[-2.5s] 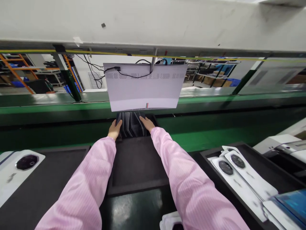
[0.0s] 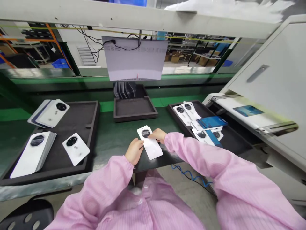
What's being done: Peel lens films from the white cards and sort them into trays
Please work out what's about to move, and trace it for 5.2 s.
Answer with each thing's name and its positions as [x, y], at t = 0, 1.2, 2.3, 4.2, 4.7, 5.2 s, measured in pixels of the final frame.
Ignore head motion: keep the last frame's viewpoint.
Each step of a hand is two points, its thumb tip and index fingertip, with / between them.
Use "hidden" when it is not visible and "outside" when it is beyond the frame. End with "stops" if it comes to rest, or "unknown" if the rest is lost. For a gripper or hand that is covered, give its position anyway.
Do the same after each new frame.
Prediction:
small stack of white phone covers: [150, 142] [129, 143] [112, 141] hidden hidden hidden
white phone cover: [76, 149] [105, 145] [105, 142] hidden hidden hidden
stack of blue-filmed white covers: [212, 122] [212, 122] hidden [214, 114] [180, 118] [150, 125]
left hand: [145, 140]/[142, 136] [101, 147]/[97, 139] [121, 152]/[115, 139] [154, 132]/[156, 116] [188, 131]/[171, 102] unknown
right hand: [148, 131]/[149, 133] [123, 142]/[123, 137] [116, 156]/[109, 150] [232, 106]/[231, 108] [206, 112]/[203, 109] [178, 128]/[173, 135]

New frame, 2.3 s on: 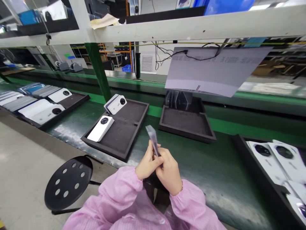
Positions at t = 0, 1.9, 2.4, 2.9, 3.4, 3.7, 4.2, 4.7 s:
stack of blue-filmed white covers: hidden outside [265, 157] [200, 143] [194, 137] [188, 133] [185, 142] [188, 142]
blue-filmed white phone cover: outside outside outside outside outside outside [198, 143] [208, 150]
left hand: [164, 159]/[159, 141] [209, 157]/[223, 139] [290, 189]/[262, 129] unknown
right hand: [156, 158]/[152, 149] outside outside [262, 173]/[244, 176] outside outside [211, 161]/[206, 153] [233, 165]/[225, 162]

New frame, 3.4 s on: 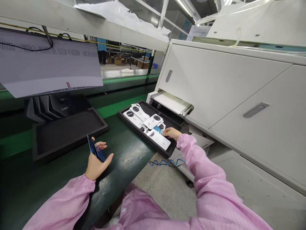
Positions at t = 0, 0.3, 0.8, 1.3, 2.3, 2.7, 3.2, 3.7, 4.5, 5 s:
stack of blue-filmed white covers: [96, 149] [88, 151] [88, 163] [90, 162] [96, 160] [97, 161] [96, 161] [107, 154] [108, 155] [93, 159]
blue-filmed white phone cover: [158, 130] [172, 126] [86, 163] [104, 156] [101, 164] [101, 165] [101, 165] hidden hidden hidden
white phone cover: hidden hidden [150, 129] [150, 129] [154, 122] [152, 126] [161, 121] [117, 163] [110, 150] hidden
left hand: [112, 153]/[103, 140] [100, 149]/[96, 138] [89, 158]/[101, 147] [92, 161]/[104, 154] [100, 157]/[103, 146] [100, 156]/[103, 147] [100, 157]/[104, 147] [104, 152]/[119, 151] [122, 160]/[102, 143] [111, 158]/[101, 152]
right hand: [163, 128]/[163, 129] [179, 122]/[179, 123] [105, 171]/[99, 168] [119, 156]/[117, 156] [155, 122]/[156, 121] [156, 119]/[157, 119] [163, 116]/[166, 115] [123, 151]/[124, 142] [110, 145]/[109, 142] [154, 138]/[157, 133]

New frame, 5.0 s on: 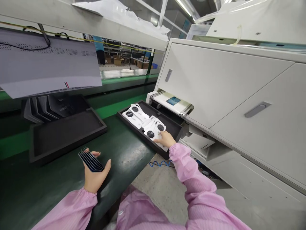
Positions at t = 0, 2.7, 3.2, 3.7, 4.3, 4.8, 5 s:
stack of blue-filmed white covers: [91, 160] [96, 164] [90, 159] [93, 159] [90, 167] [90, 170] [88, 170]
white phone cover: hidden [153, 134] [157, 129] [161, 119] [94, 166] [111, 154] [101, 166]
left hand: [110, 159]/[98, 153] [114, 177]/[107, 155] [108, 162]/[104, 155] [102, 161]/[102, 149] [103, 168]/[104, 158] [103, 171]/[104, 160] [102, 172]/[106, 161]
right hand: [153, 139]/[157, 133] [99, 189]/[99, 145] [152, 123]/[155, 114] [162, 131]/[161, 127] [103, 179]/[101, 165] [116, 162]/[114, 156] [110, 166]/[109, 157]

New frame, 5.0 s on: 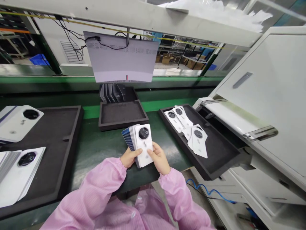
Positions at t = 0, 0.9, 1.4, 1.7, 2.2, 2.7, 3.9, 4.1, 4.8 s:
stack of blue-filmed white covers: [132, 143] [136, 145] [136, 145] [136, 146] [135, 145] [130, 144] [131, 137] [132, 137] [129, 137]
small batch of blue-filmed white covers: hidden hidden hidden hidden [147, 142] [154, 139] hidden hidden hidden
bunch of white phone covers: [199, 141] [199, 141] [199, 141] [199, 141] [199, 141] [199, 141] [200, 137] [200, 136] [196, 131]
left hand: [143, 150]/[146, 143] [145, 153]/[146, 145] [144, 153]/[146, 145] [145, 153]/[146, 145] [145, 151]/[146, 144] [142, 152]/[139, 136] stops
right hand: [149, 149]/[148, 141] [139, 161]/[144, 140] [141, 161]/[144, 140] [141, 161]/[144, 141] [147, 157]/[146, 140] [154, 145]/[151, 140] unknown

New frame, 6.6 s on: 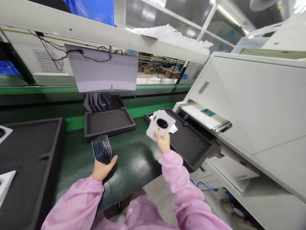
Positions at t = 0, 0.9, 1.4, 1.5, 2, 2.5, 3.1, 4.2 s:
stack of blue-filmed white covers: [102, 149] [94, 149] [93, 150] [93, 150] [94, 153] [109, 154] [113, 158] [113, 153]
bunch of white phone covers: [160, 127] [157, 119] [165, 120] [166, 117] [165, 123] [168, 126] stops
left hand: [116, 154]/[110, 147] [111, 151]/[105, 146] [110, 151]/[105, 147] [110, 151]/[105, 147] [112, 155]/[105, 149] [120, 161]/[113, 147] [120, 175]/[113, 150] [116, 169]/[119, 158]
right hand: [155, 131]/[155, 129] [156, 125]/[162, 122] [164, 116]/[165, 114] [165, 115]/[166, 112] [155, 120]/[157, 117] [101, 178]/[105, 136] [106, 176]/[105, 153] [115, 154]/[121, 132]

